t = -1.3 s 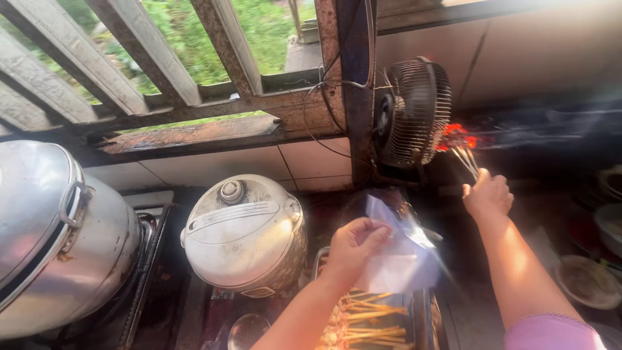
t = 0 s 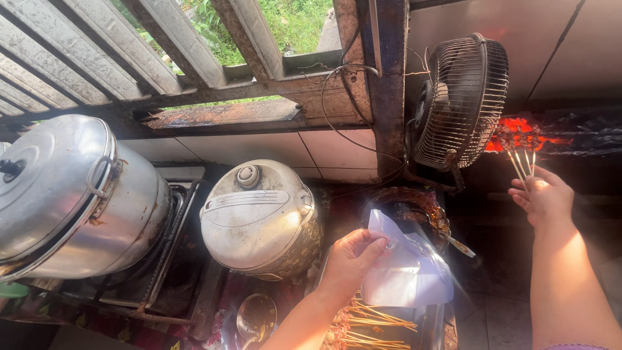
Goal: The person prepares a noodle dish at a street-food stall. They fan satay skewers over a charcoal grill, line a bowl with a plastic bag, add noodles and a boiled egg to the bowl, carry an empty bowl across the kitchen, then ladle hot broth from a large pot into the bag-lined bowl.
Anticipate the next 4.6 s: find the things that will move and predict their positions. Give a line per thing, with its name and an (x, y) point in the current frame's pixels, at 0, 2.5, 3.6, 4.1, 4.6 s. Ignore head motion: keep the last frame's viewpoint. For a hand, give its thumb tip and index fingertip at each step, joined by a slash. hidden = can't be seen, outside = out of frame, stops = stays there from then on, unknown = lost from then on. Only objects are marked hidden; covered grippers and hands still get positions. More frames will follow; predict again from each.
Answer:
clear plastic bag: (406, 264) (326, 221) (399, 257) (404, 265) (394, 243)
left hand: (383, 244)/(387, 243) (307, 199)/(315, 194) (402, 261)/(400, 244) (372, 251)/(385, 229) (346, 242)/(361, 216)

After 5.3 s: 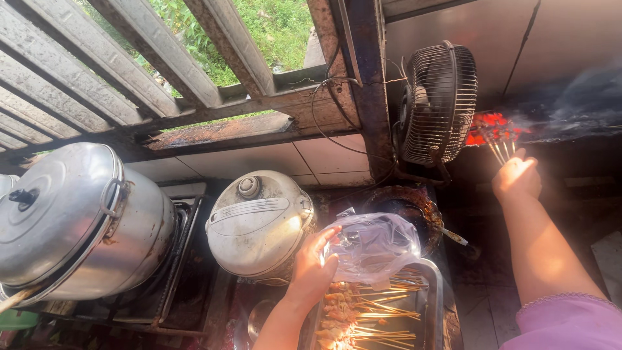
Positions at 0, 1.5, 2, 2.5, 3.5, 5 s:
clear plastic bag: (374, 247) (378, 258) (423, 269) outside hidden hidden
bunch of grilled satay skewers: (499, 141) (512, 131) (556, 192) outside hidden hidden
left hand: (333, 258)/(338, 230) (337, 265)/(343, 240) (374, 261)/(387, 236) outside unknown
right hand: (506, 167)/(518, 157) (522, 160)/(521, 152) (575, 234)/(555, 217) outside unknown

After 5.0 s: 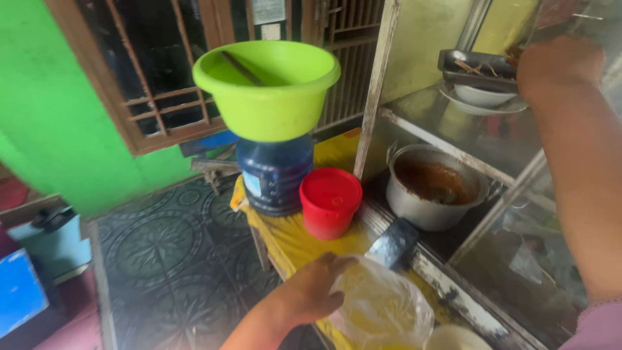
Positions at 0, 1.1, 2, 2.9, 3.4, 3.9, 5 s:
clear plastic bag: (381, 306) outside hidden hidden hidden hidden hidden
left hand: (338, 296)/(354, 259) outside unknown
right hand: (535, 65)/(540, 66) outside unknown

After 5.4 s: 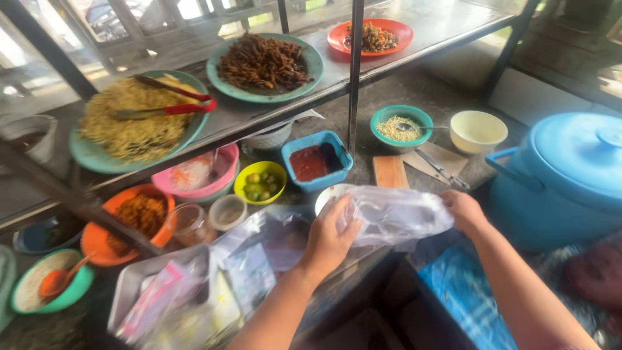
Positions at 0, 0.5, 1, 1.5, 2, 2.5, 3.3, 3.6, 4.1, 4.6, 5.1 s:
clear plastic bag: (397, 215) (401, 164) (284, 182) (214, 251) (271, 227) (273, 258) (292, 291) (297, 298) (275, 263) (266, 253) (280, 253)
cream plastic bowl: (477, 131) (476, 136) (401, 158) (263, 247) (254, 245) (267, 246) (284, 292) (293, 299) (272, 263) (263, 253) (278, 254)
left hand: (356, 223)/(349, 196) (373, 173)/(364, 158) (257, 209)/(243, 191) (196, 278)/(176, 262) (248, 268)/(244, 263) (239, 269)/(235, 262) (257, 285)/(260, 271) (259, 303)/(261, 284) (246, 267)/(242, 260) (287, 271)/(279, 255) (311, 283)/(301, 261)
right hand: (436, 205)/(435, 191) (453, 156)/(460, 150) (400, 205)/(402, 202) (288, 279)/(285, 254) (313, 247)/(303, 212) (305, 259)/(293, 246) (319, 257)/(314, 262) (310, 262)/(307, 268) (272, 170)/(272, 156) (229, 153)/(227, 141) (235, 168)/(234, 159)

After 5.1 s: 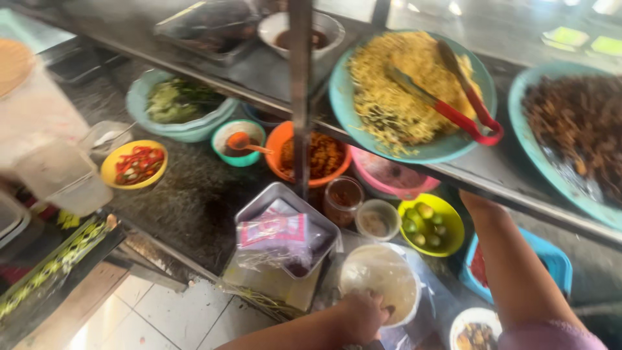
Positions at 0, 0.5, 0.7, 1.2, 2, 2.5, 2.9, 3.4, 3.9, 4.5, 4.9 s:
clear plastic bag: (380, 282) (388, 286) (386, 286) (377, 290) (385, 291) (395, 293) (401, 297) (403, 299) (394, 298) (402, 296) (390, 288)
cream plastic bowl: (379, 284) (384, 288) (384, 287) (376, 290) (384, 291) (392, 292) (397, 294) (399, 297) (390, 296) (400, 294) (388, 286)
left hand: (378, 340)/(389, 311) (374, 331)/(388, 303) (367, 324)/(374, 301) (357, 323)/(357, 319) (367, 331)/(372, 298) (371, 315)/(374, 281) (375, 321)/(382, 287) (378, 321)/(385, 288) (378, 324)/(385, 289) (386, 284)/(387, 261) (382, 256)/(391, 264)
right hand: (425, 178)/(432, 168) (538, 191)/(545, 184) (524, 189)/(531, 182) (380, 139)/(387, 133) (398, 130)/(404, 124) (395, 136)/(403, 131) (390, 145)/(397, 139) (423, 136)/(432, 130) (381, 160)/(389, 152) (423, 189)/(414, 179) (403, 306)/(400, 270)

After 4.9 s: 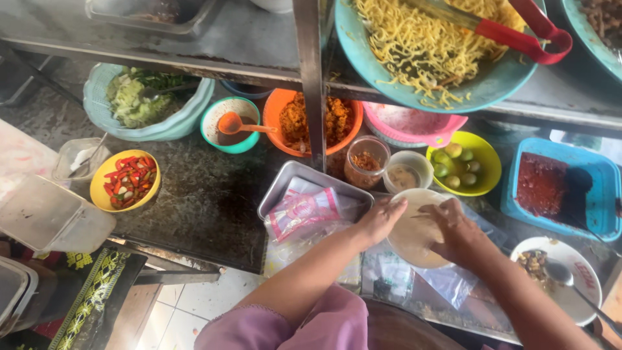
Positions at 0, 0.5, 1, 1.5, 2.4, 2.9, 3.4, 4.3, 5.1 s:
clear plastic bag: (420, 229) (430, 231) (409, 231) (432, 232) (431, 233) (430, 241) (422, 235) (417, 238) (417, 242)
cream plastic bowl: (420, 229) (429, 232) (409, 233) (432, 233) (430, 234) (430, 241) (423, 233) (417, 238) (417, 242)
handful of white rice noodles: hidden hidden hidden hidden hidden (459, 199) (425, 232) (419, 238) (419, 238)
left hand: (406, 201)/(415, 206) (405, 211)/(406, 198) (395, 213)/(402, 206) (400, 214)/(407, 209) (398, 199)/(408, 200) (401, 174)/(425, 189) (414, 215)/(413, 215) (439, 205)/(442, 195) (442, 209)/(447, 200)
right hand: (435, 241)/(424, 209) (435, 159)/(434, 156) (373, 83)/(379, 77) (436, 68)/(445, 61) (424, 56)/(429, 52) (473, 206)/(457, 180) (440, 244)/(428, 222) (406, 87)/(400, 79) (398, 82)/(395, 74)

